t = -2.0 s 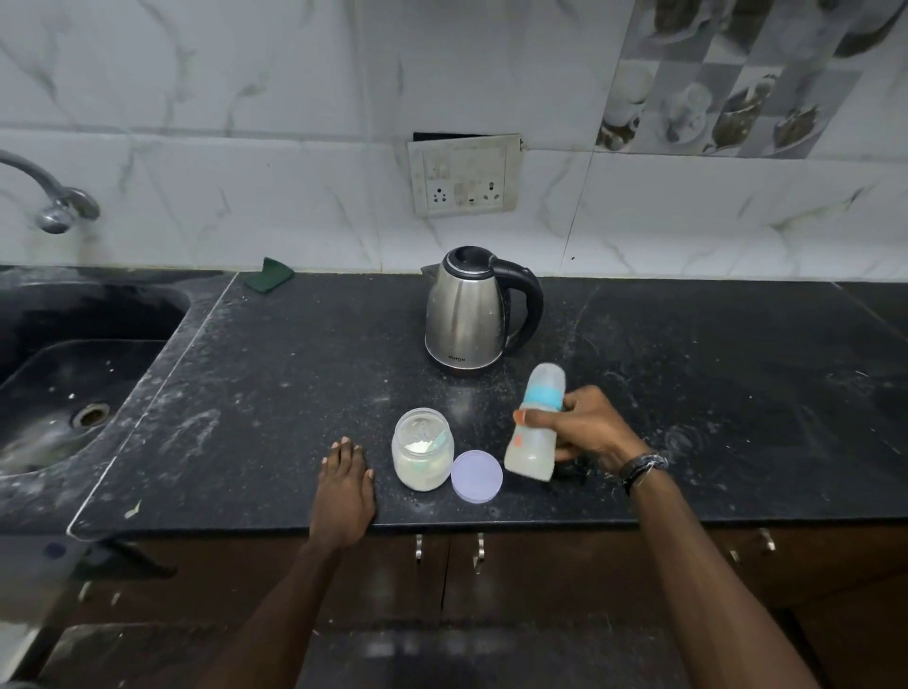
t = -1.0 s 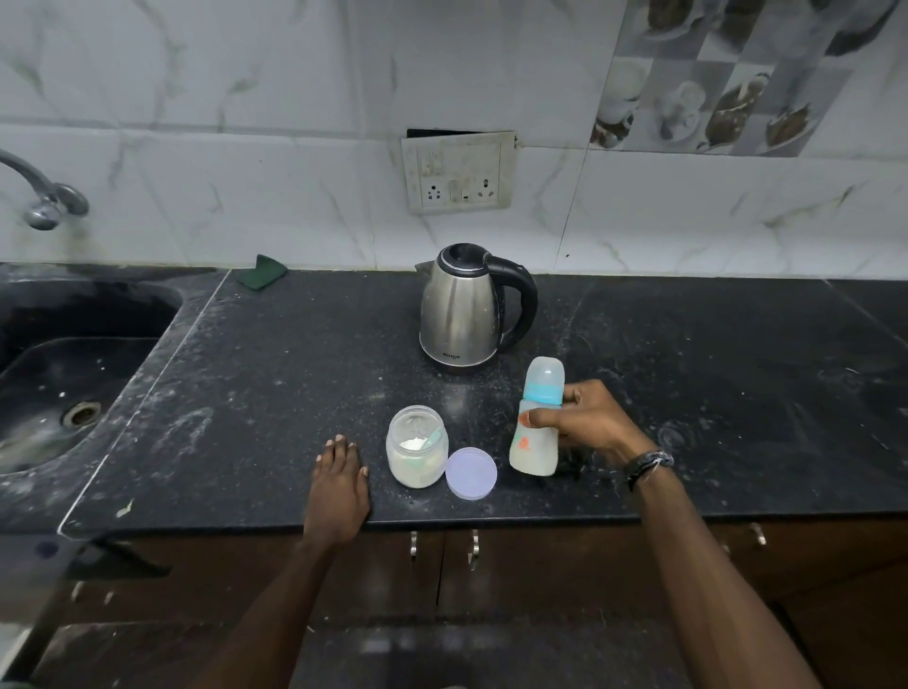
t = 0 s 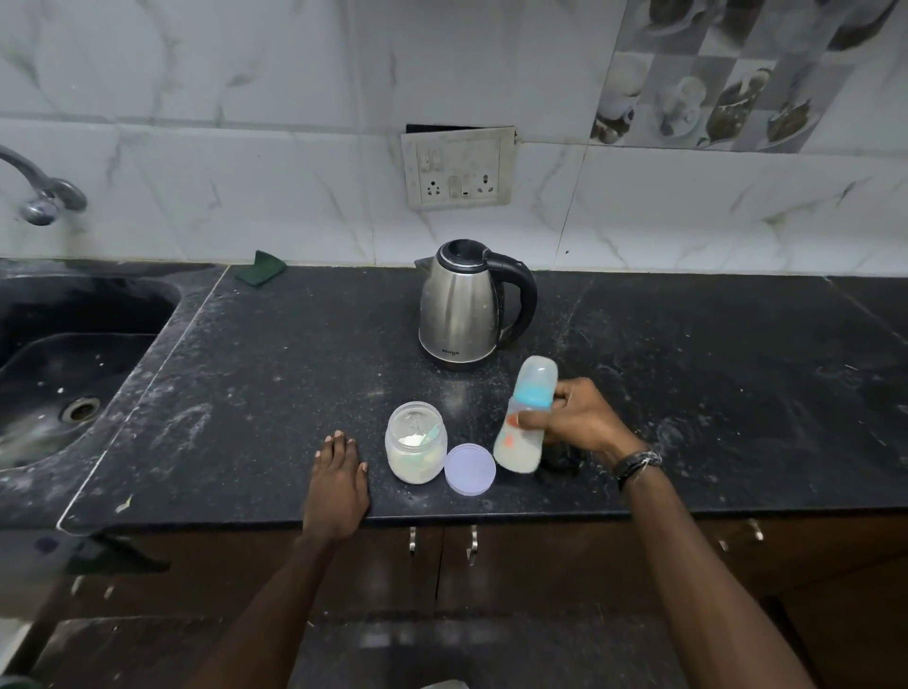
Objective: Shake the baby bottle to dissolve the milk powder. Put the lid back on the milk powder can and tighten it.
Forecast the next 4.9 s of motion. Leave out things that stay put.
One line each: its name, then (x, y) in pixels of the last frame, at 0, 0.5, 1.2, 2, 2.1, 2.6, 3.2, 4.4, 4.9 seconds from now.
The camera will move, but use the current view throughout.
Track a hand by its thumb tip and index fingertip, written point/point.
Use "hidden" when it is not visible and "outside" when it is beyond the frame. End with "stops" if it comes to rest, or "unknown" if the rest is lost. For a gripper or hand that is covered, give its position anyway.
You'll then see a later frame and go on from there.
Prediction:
baby bottle with blue collar: (526, 415) (531, 412) (534, 410) (531, 414) (530, 435) (532, 419) (521, 424) (487, 350) (490, 359)
right hand: (513, 437)/(525, 417) (516, 434)/(530, 415) (517, 425)/(535, 413) (511, 418)/(532, 413) (509, 436)/(534, 432) (519, 429)/(524, 412) (517, 442)/(518, 417) (472, 361)/(499, 342) (476, 381)/(504, 365)

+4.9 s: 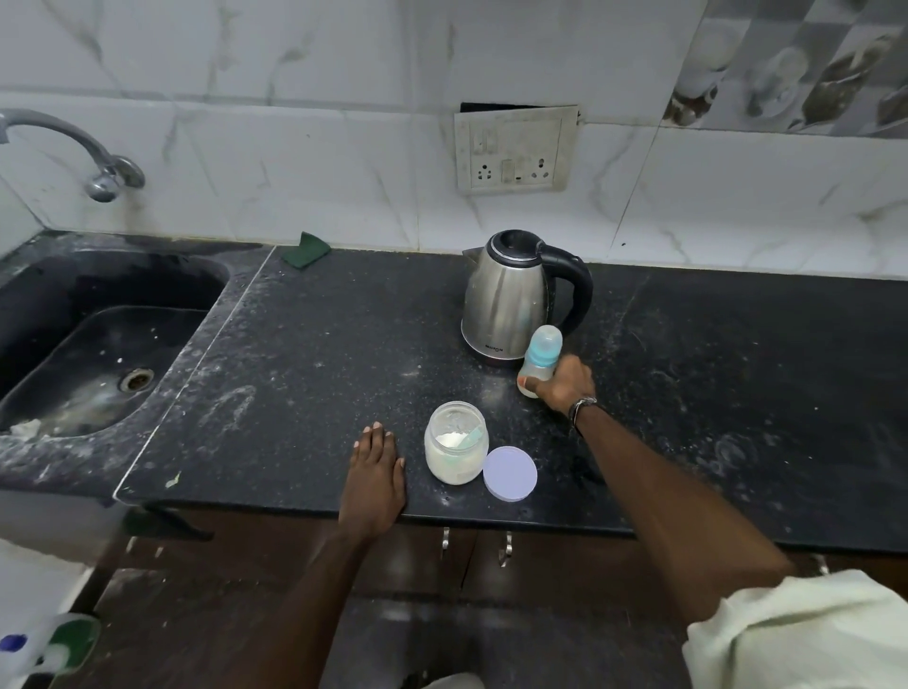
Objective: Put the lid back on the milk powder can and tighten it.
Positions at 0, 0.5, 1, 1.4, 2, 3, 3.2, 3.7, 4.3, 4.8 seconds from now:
round lavender lid: (509, 473) (509, 473) (506, 474) (521, 390) (454, 431) stops
left hand: (397, 458)/(388, 432) (391, 468)/(383, 432) (470, 491)/(404, 417) (489, 493)/(432, 419) (481, 484)/(443, 431) (483, 482)/(446, 430) (484, 483)/(444, 428) (480, 484)/(442, 432) (481, 487)/(446, 438) (471, 492)/(436, 426)
right hand: (521, 382)/(551, 366) (502, 445)/(526, 420) (496, 508)/(505, 447) (493, 407)/(522, 370) (459, 460)/(437, 397) (430, 435)/(455, 400) (455, 465)/(441, 415) (438, 461)/(451, 411) (428, 452)/(470, 425) (511, 464)/(520, 462)

